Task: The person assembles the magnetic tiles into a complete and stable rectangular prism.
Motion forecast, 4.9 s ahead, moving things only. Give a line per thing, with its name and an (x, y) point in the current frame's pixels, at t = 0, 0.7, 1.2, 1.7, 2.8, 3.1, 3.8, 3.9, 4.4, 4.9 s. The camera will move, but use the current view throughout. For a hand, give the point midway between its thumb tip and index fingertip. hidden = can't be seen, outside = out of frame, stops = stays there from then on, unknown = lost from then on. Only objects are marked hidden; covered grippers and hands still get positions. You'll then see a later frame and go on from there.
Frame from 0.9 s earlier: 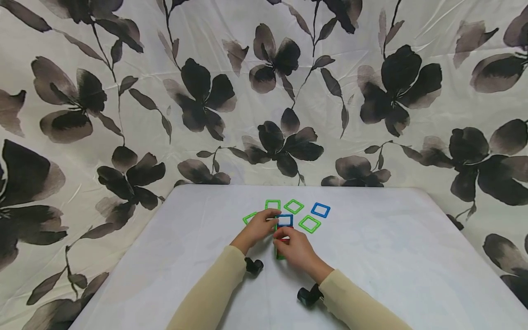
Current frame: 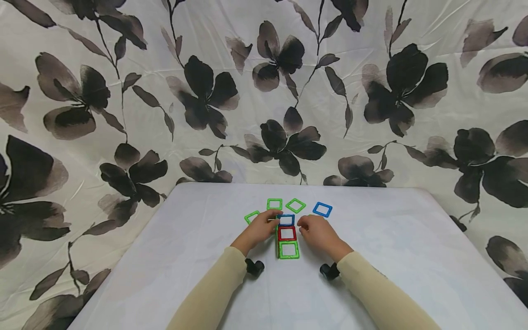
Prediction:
green square magnetic tile: (310, 222) (307, 222) (307, 222) (309, 223) (307, 227) (305, 228) (301, 229) stops
right hand: (290, 227) (301, 226) (301, 226) (302, 226) (295, 222) (293, 222) (289, 220) stops

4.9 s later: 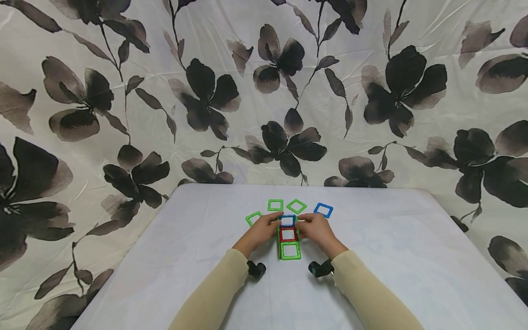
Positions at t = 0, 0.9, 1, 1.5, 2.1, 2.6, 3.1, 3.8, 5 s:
blue square magnetic tile: (323, 210) (323, 210) (323, 210) (323, 210) (323, 210) (318, 211) (318, 211) (317, 217) (313, 231)
right hand: (288, 219) (291, 217) (292, 217) (299, 215) (306, 213) (310, 214) (311, 215) (310, 219) (303, 228)

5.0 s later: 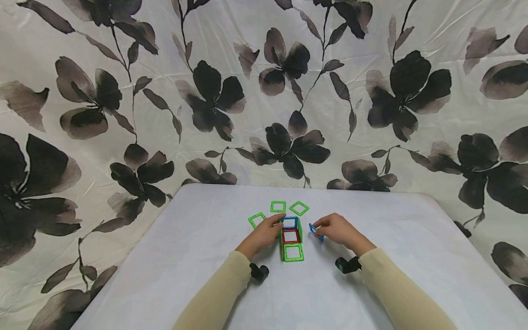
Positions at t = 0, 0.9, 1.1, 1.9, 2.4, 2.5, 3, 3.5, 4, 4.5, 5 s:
green square magnetic tile: (301, 230) (301, 230) (301, 230) (301, 230) (301, 230) (301, 230) (301, 230) (303, 229) (307, 231) (310, 232) (312, 233)
blue square magnetic tile: (316, 232) (311, 244) (310, 245) (304, 247) stops
right hand: (306, 229) (301, 237) (300, 237) (295, 237) unknown

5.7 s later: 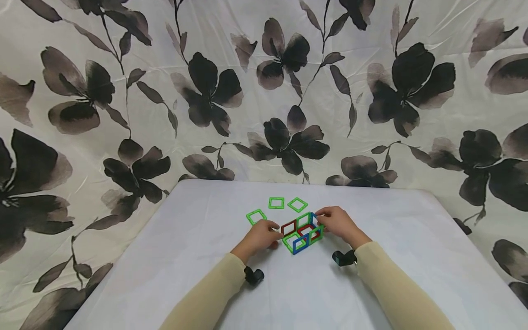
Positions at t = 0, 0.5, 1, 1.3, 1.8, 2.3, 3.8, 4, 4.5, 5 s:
multicolored magnetic tile structure: (303, 233) (306, 231) (312, 225) stops
blue square magnetic tile: (301, 244) (300, 240) (303, 232) stops
green square magnetic tile: (257, 217) (257, 217) (257, 217) (257, 217) (257, 217) hidden (274, 217) (278, 220) (284, 222) (292, 223)
left hand: (275, 230) (280, 225) (287, 215) (289, 215) (282, 212) (260, 212) (267, 216) (271, 215) (280, 219) (286, 220)
right hand: (308, 215) (313, 216) (321, 213) stops

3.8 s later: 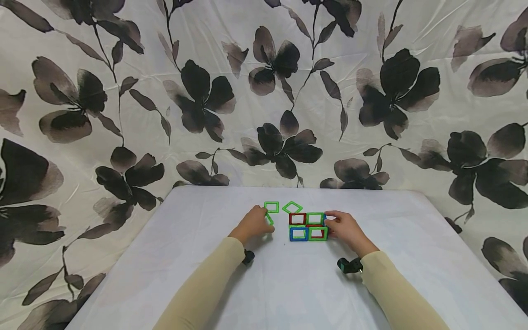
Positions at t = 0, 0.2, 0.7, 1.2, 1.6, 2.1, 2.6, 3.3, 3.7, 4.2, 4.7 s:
green square magnetic tile: (269, 221) (272, 224) (279, 226) (286, 226) stops
left hand: (262, 220) (266, 219) (274, 223) (281, 224) unknown

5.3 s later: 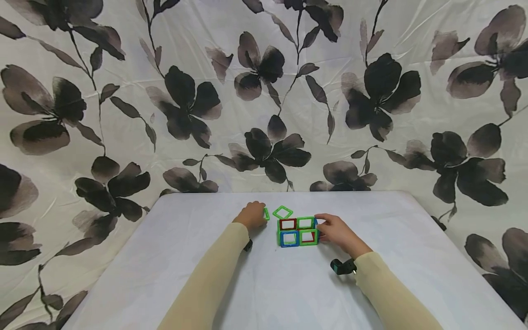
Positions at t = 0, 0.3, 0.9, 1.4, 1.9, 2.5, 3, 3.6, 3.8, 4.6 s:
green square magnetic tile: (266, 213) (266, 211) (269, 211) (278, 213) (290, 217) (304, 222) stops
left hand: (258, 213) (259, 212) (262, 212) (273, 212) (284, 217) (296, 222) (302, 223) (303, 223) (303, 222) (291, 212)

